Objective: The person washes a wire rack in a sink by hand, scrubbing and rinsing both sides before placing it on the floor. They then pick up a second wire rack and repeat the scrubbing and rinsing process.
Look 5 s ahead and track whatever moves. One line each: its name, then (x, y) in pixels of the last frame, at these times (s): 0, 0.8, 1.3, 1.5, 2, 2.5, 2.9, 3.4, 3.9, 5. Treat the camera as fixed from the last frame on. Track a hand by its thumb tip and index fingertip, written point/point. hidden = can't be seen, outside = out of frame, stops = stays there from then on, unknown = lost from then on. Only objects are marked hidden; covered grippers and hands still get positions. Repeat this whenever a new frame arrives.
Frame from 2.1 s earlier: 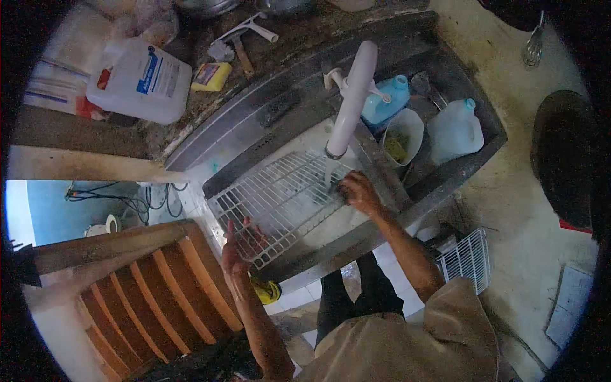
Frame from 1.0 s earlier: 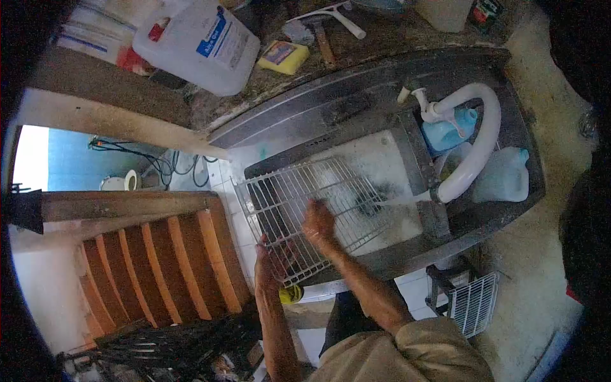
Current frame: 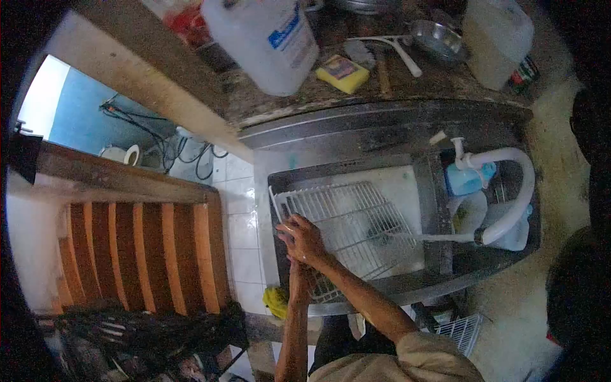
first white wire rack: (344, 234) (332, 236) (322, 235) (325, 232) (332, 238) (340, 235) (339, 234) (331, 243) (345, 241) (365, 266)
gray steel wool scrubber: (285, 227) (293, 207) (358, 176) (293, 195) (280, 218) (284, 198) (382, 189) (352, 204) (323, 302) hidden
left hand: (290, 257)/(300, 250) (302, 271)/(298, 260) (304, 270)/(300, 259) (304, 270)/(301, 258) (302, 270)/(307, 264) (305, 271)/(300, 259) (304, 269)/(301, 256) (305, 273)/(302, 261) (295, 260)/(308, 253) (359, 234)/(364, 218)
right hand: (288, 234)/(287, 225) (294, 214)/(294, 208) (352, 185)/(352, 179) (295, 197)/(293, 192) (278, 234)/(279, 221) (290, 207)/(285, 200) (383, 196)/(383, 189) (347, 213)/(349, 204) (325, 301)/(325, 296) (437, 244)/(418, 236)

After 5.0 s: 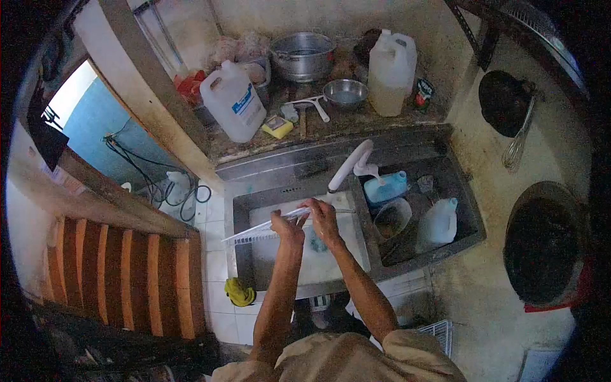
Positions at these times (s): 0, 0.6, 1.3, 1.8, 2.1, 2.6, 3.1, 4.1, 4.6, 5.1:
first white wire rack: (277, 227) (269, 215) (310, 223) (321, 235) (284, 236) (278, 216) (308, 241) (335, 254) (263, 226) (280, 229)
left hand: (273, 208)/(281, 206) (273, 202)/(277, 204) (328, 187)/(319, 185) (292, 223)/(285, 222) (240, 221)/(251, 223) (302, 218)/(293, 201) (347, 211)/(342, 202) (292, 222)/(290, 223) (216, 198)/(227, 195) (253, 200)/(268, 202)
right hand: (311, 202)/(306, 204) (313, 203)/(308, 207) (336, 243)/(332, 236) (354, 244)/(355, 228) (348, 258)/(346, 249) (304, 185)/(305, 185) (342, 216)/(341, 211) (378, 229)/(380, 217) (320, 213)/(322, 216) (312, 194)/(305, 190)

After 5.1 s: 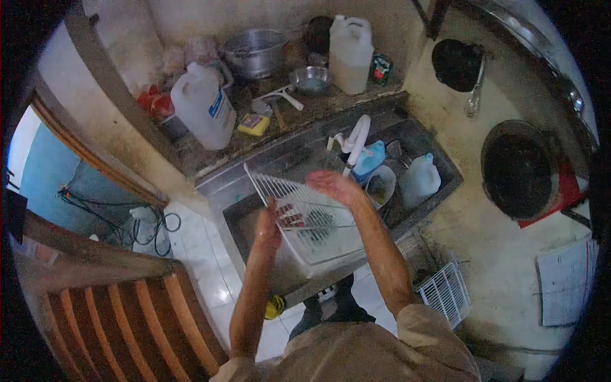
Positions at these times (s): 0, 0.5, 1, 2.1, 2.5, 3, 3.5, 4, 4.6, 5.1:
first white wire rack: (305, 220) (291, 212) (308, 205) (507, 312) (471, 313) (456, 303) (449, 300) (448, 298) (426, 275) (426, 275)
left hand: (270, 198)/(282, 197) (274, 191)/(285, 191) (258, 220)/(255, 217) (514, 312)/(523, 304) (412, 291)/(410, 283) (358, 319)/(353, 313) (367, 315)/(361, 310) (334, 310)/(330, 304) (274, 250)/(274, 253) (274, 242)/(273, 244)
right hand: (321, 178)/(312, 176) (288, 221)/(284, 204) (368, 242)/(361, 218) (459, 333)/(464, 325) (446, 331)/(450, 328) (434, 321)/(436, 320) (426, 317)/(424, 317) (427, 321)/(425, 321) (428, 296)/(421, 299) (379, 212)/(379, 210)

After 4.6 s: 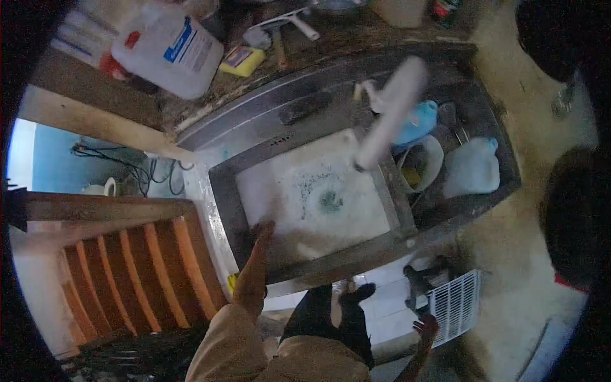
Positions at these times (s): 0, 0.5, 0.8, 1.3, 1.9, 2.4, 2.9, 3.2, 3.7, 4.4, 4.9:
second white wire rack: hidden (290, 204) (290, 210) (294, 208) (280, 208) (285, 210) (280, 210) (280, 211) (286, 206) (290, 207) (282, 212)
gray steel wool scrubber: hidden hidden hidden (425, 154) (322, 213) (251, 229) (273, 174) (295, 162) (329, 153) (256, 224) (328, 218)
left hand: (271, 219)/(272, 221) (259, 224)/(259, 225) (258, 229)/(253, 228) (259, 223)/(273, 216) (243, 226)/(261, 211) (245, 230)/(258, 221) (255, 226)/(265, 220) (261, 226)/(260, 219) (265, 228)/(262, 220) (246, 224)/(262, 216) (241, 228)/(256, 216)
right hand: (435, 316)/(426, 314) (410, 208)/(411, 206) (413, 174)/(415, 173) (413, 170)/(416, 163) (320, 216)/(323, 194) (253, 238)/(248, 225) (273, 187)/(270, 179) (303, 169)/(297, 162) (333, 166)/(328, 158) (260, 233)/(254, 218) (319, 225)/(322, 218)

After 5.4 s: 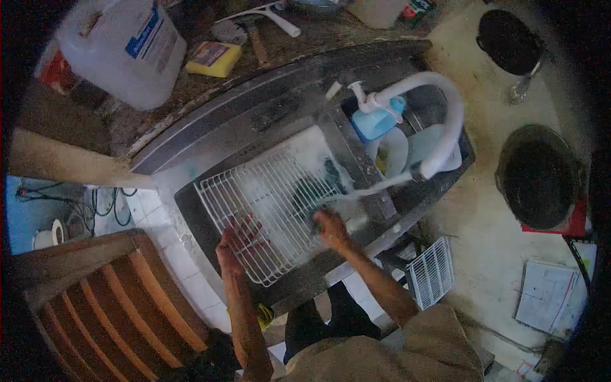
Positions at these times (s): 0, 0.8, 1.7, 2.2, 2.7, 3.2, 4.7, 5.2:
second white wire rack: (263, 215) (275, 212) (263, 220) (282, 190) (325, 216) (337, 177) (258, 211) (255, 211)
gray steel wool scrubber: (318, 218) (337, 204) (236, 171) (302, 213) hidden hidden (268, 190) (236, 155)
left hand: (224, 231)/(237, 219) (224, 229)/(237, 216) (220, 228)/(234, 219) (264, 201)/(273, 190) (272, 221)/(272, 216) (313, 197)/(318, 186) (245, 244)/(238, 234) (246, 252)/(234, 237)
right hand: (315, 230)/(314, 220) (328, 216)/(328, 206) (235, 185)/(233, 169) (301, 222)/(301, 203) (360, 200)/(354, 181) (352, 193)/(360, 175) (277, 191)/(271, 181) (231, 168)/(230, 157)

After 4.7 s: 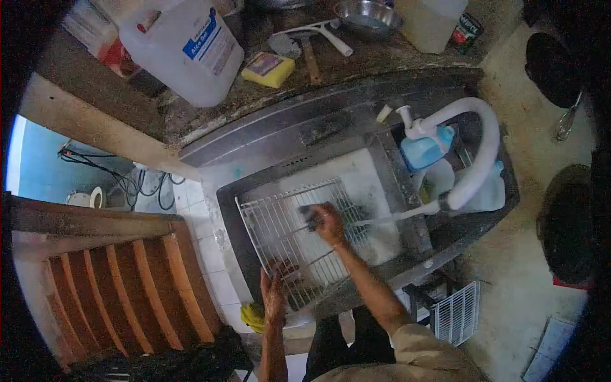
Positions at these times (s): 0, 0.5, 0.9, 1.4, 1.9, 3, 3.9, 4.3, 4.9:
second white wire rack: (296, 241) (292, 241) (290, 247) (297, 244) (310, 244) (311, 237) (288, 247) (283, 242) (296, 243)
gray steel wool scrubber: (311, 217) (283, 178) (337, 184) (250, 221) (362, 221) (277, 306) (374, 238) (311, 177) (359, 242)
left hand: (277, 270)/(273, 258) (276, 278)/(268, 261) (267, 281)/(258, 264) (257, 268)/(261, 254) (274, 266)/(273, 250) (236, 238)/(252, 231) (227, 244)/(236, 234) (240, 254)/(243, 240) (250, 255)/(255, 240)
right hand: (320, 219)/(315, 208) (277, 190)/(278, 180) (331, 190)/(330, 180) (248, 238)/(246, 227) (355, 220)/(356, 214) (286, 324)/(279, 306) (371, 240)/(371, 229) (300, 184)/(302, 179) (361, 253)/(359, 241)

